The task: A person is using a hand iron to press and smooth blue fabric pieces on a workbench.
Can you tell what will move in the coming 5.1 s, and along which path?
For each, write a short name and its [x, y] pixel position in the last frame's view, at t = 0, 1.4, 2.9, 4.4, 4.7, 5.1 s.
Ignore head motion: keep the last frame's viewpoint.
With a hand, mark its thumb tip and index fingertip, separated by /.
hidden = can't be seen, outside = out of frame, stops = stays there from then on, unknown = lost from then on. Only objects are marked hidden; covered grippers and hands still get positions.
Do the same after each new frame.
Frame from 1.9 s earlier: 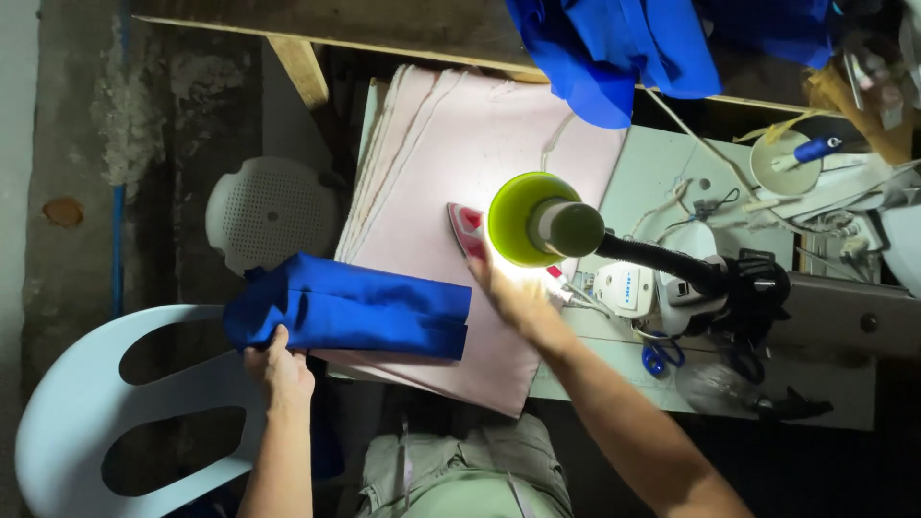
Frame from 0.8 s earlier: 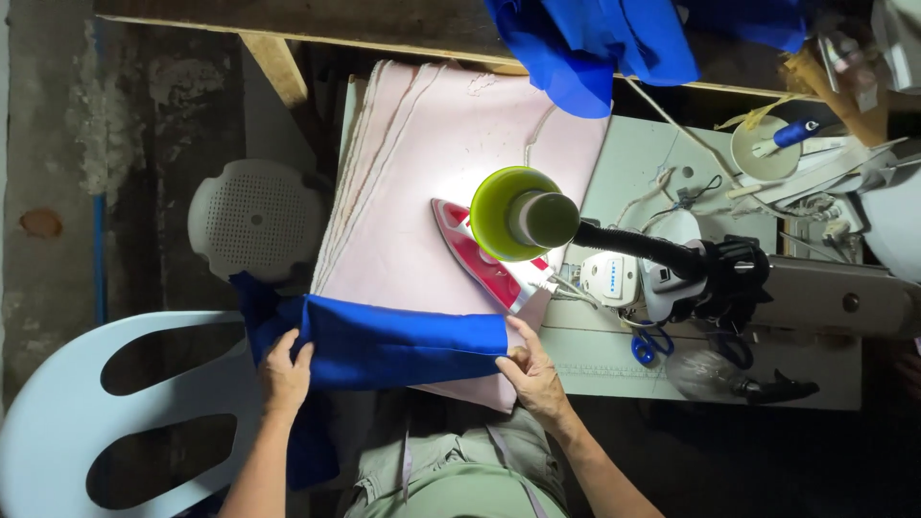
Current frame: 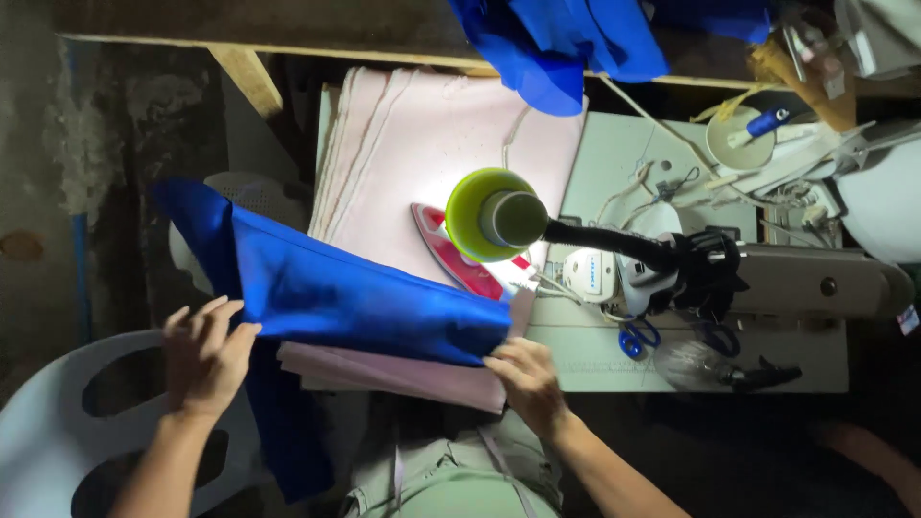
blue fabric sleeve: [338, 295] [349, 299] [355, 235] [447, 346] [442, 346] [441, 341]
left hand: [255, 323]/[253, 331] [436, 339]/[436, 301] [328, 250]/[319, 216] [400, 310]/[398, 289] [403, 332]/[394, 289] [402, 332]/[395, 288]
right hand: [498, 363]/[489, 364] [449, 318]/[450, 315] [368, 354]/[376, 338] [409, 355]/[426, 307] [419, 362]/[437, 311] [449, 343]/[465, 306]

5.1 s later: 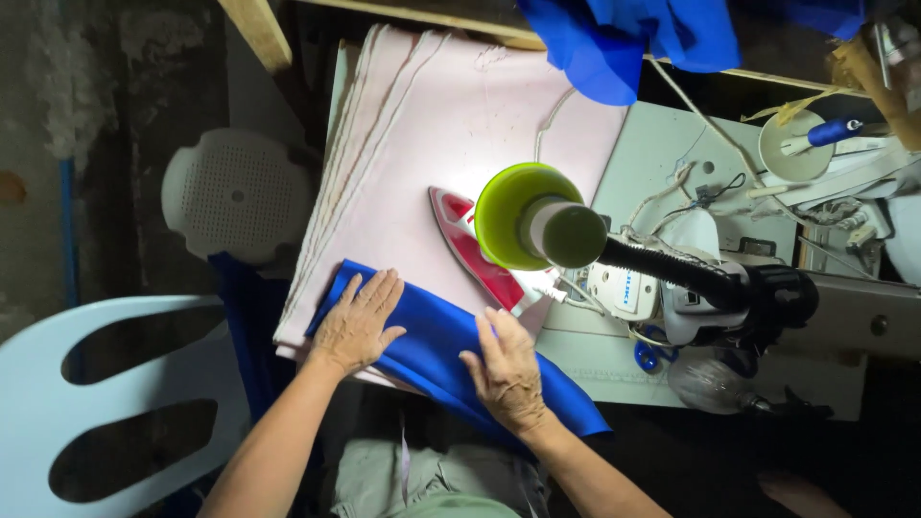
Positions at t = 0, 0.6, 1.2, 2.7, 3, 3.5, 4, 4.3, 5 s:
blue fabric sleeve: [449, 345] [451, 358] [452, 353] [438, 371] [436, 369] [433, 370] [426, 370] [418, 371] [427, 372]
red and white hand iron: [491, 259] [491, 259] [491, 259] [450, 318] [449, 315] [438, 313] [411, 302] [403, 298] [418, 310]
left hand: [408, 332]/[404, 285] [399, 342]/[409, 305] [399, 346]/[412, 302] [347, 284]/[330, 288] [344, 282]/[333, 294] [340, 282]/[334, 294] [340, 310]/[326, 316] [328, 318]/[315, 326] [348, 302]/[334, 271]
right hand: [460, 353]/[480, 315] [412, 371]/[427, 318] [426, 366]/[444, 311] [414, 333]/[411, 295] [416, 332]/[412, 294] [402, 327]/[395, 289] [371, 318]/[365, 278] [364, 317]/[358, 277] [381, 328]/[378, 285]

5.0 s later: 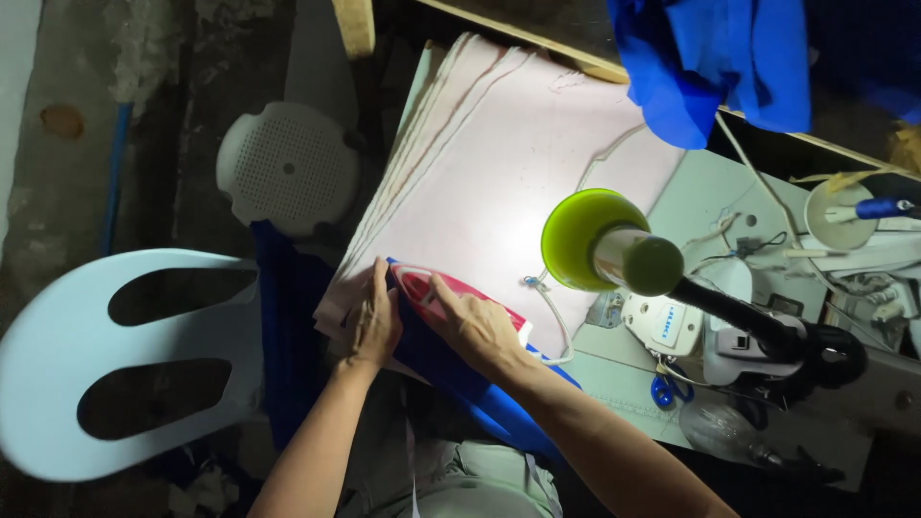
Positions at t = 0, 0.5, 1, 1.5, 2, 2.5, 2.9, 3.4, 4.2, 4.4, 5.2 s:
blue fabric sleeve: [460, 368] [461, 367] [455, 365] [449, 365] [464, 375] [482, 360] [464, 371] [378, 353] [408, 302] [411, 303] [409, 293]
red and white hand iron: [460, 308] [482, 322] [456, 299] [441, 291] [474, 314] [503, 271] [510, 272] [510, 272] [522, 276] [540, 281] [542, 268]
left hand: [397, 288]/[388, 257] [399, 301]/[391, 267] [396, 301]/[369, 258] [392, 302]/[363, 257] [391, 304]/[371, 257] [389, 303]/[356, 279] [387, 319]/[351, 313] [313, 335]/[304, 336] [465, 343]/[472, 298] [481, 345]/[485, 305] [488, 347]/[492, 301]
right hand: [430, 319]/[432, 278] [453, 332]/[453, 291] [424, 309]/[425, 267] [409, 300]/[411, 260] [448, 327]/[450, 286] [476, 260]/[481, 228] [390, 297]/[392, 282] [494, 347]/[500, 339] [504, 293]/[526, 259] [541, 268]/[551, 251] [509, 290]/[503, 283]

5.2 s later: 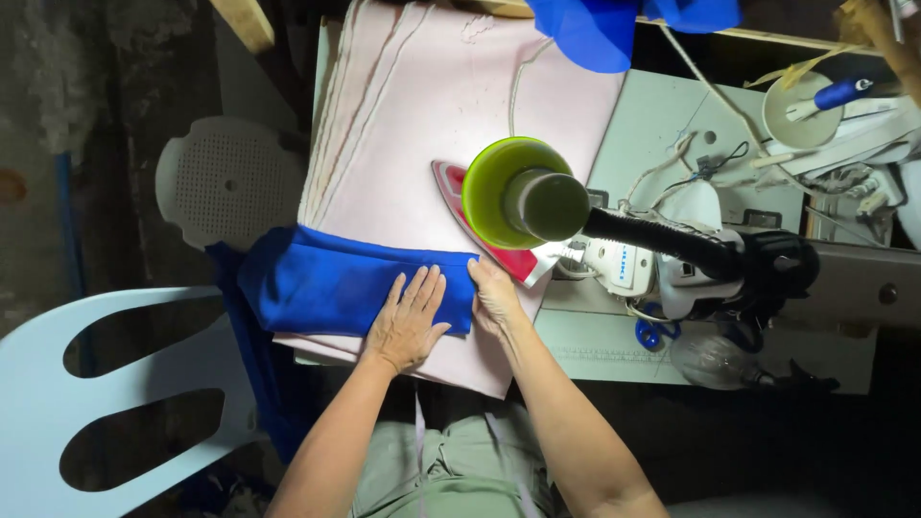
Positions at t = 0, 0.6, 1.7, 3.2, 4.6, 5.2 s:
blue fabric sleeve: [360, 288] [361, 288] [369, 287] [363, 287] [377, 499] [408, 462]
left hand: [452, 326]/[445, 279] [451, 326]/[448, 276] [469, 265]/[459, 261] [451, 276]/[449, 269] outside/[485, 501] [391, 498]/[330, 502]
right hand: [465, 264]/[459, 258] [463, 283]/[468, 274] [429, 363]/[448, 316] [436, 318]/[442, 299] outside [446, 460]/[477, 440]

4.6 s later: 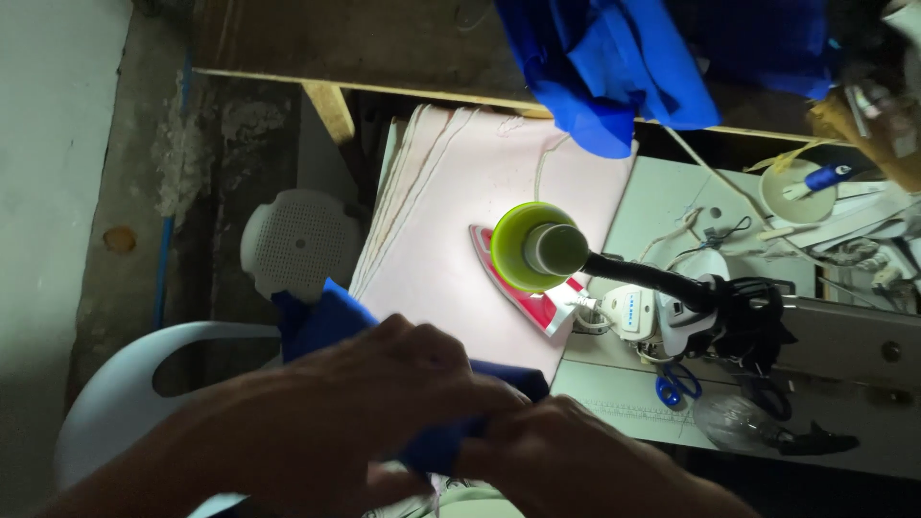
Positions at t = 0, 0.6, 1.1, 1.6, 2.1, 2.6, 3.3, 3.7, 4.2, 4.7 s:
blue fabric sleeve: [424, 417] [444, 412] [453, 405] [471, 390] [460, 374] [453, 361] [456, 363] [453, 359] [453, 359] [453, 372]
red and white hand iron: [522, 288] [522, 288] [522, 288] [522, 288] [522, 288] [522, 288] [514, 282] [508, 333] [506, 356] [484, 322]
left hand: [425, 477]/[498, 409] [430, 437]/[388, 431] [442, 423]/[421, 416] [455, 410]/[450, 392] [440, 332]/[437, 313] [435, 311]/[422, 283] [447, 329]/[445, 300] [440, 328]/[432, 289] [442, 329]/[429, 292] [424, 334]/[411, 340]
right hand: [493, 473]/[464, 480] [473, 414]/[497, 403] [489, 402]/[511, 400] [508, 392]/[515, 379] [506, 322]/[504, 330] [449, 348]/[465, 309] [495, 288]/[508, 268] [492, 319]/[501, 291] [492, 352]/[492, 314] [454, 332]/[448, 299]

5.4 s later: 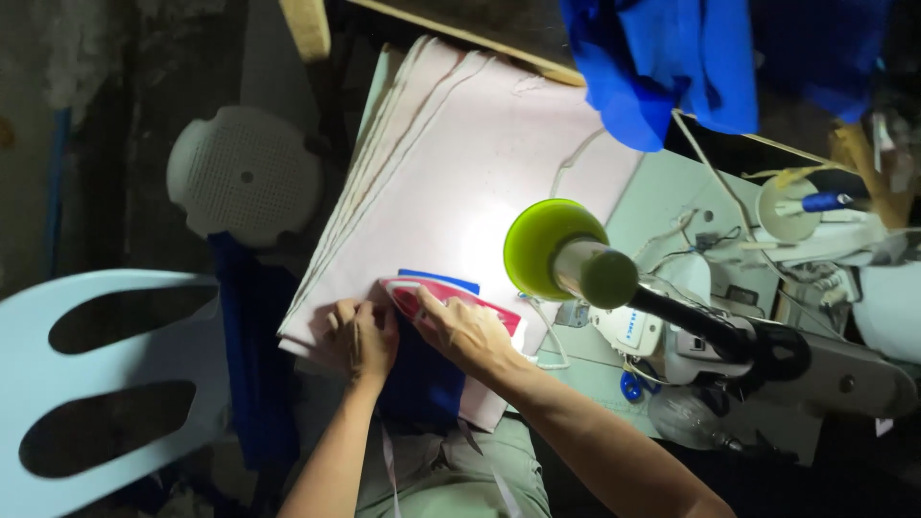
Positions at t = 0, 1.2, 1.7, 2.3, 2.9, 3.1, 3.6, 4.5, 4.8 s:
blue fabric sleeve: [426, 357] [434, 353] [428, 353] [430, 359] [433, 350] [435, 351] [428, 349] [279, 201] [375, 279]
red and white hand iron: [453, 315] [483, 307] [471, 325] [472, 343] [490, 324] [487, 313] [521, 305] [525, 325] [544, 357]
left hand: [389, 304]/[380, 314] [428, 317]/[417, 275] [397, 311]/[381, 323] [398, 313]/[386, 321] [440, 325]/[426, 283] [437, 320]/[425, 282] [419, 297]/[409, 282] [437, 385]/[445, 386] [447, 396]/[451, 389]
right hand: [423, 329]/[419, 291] [452, 307]/[465, 274] [435, 331]/[443, 293] [441, 344]/[450, 311] [469, 316]/[485, 287] [468, 296]/[484, 267] [512, 270]/[523, 268] [519, 315]/[542, 288] [548, 348]/[562, 319]

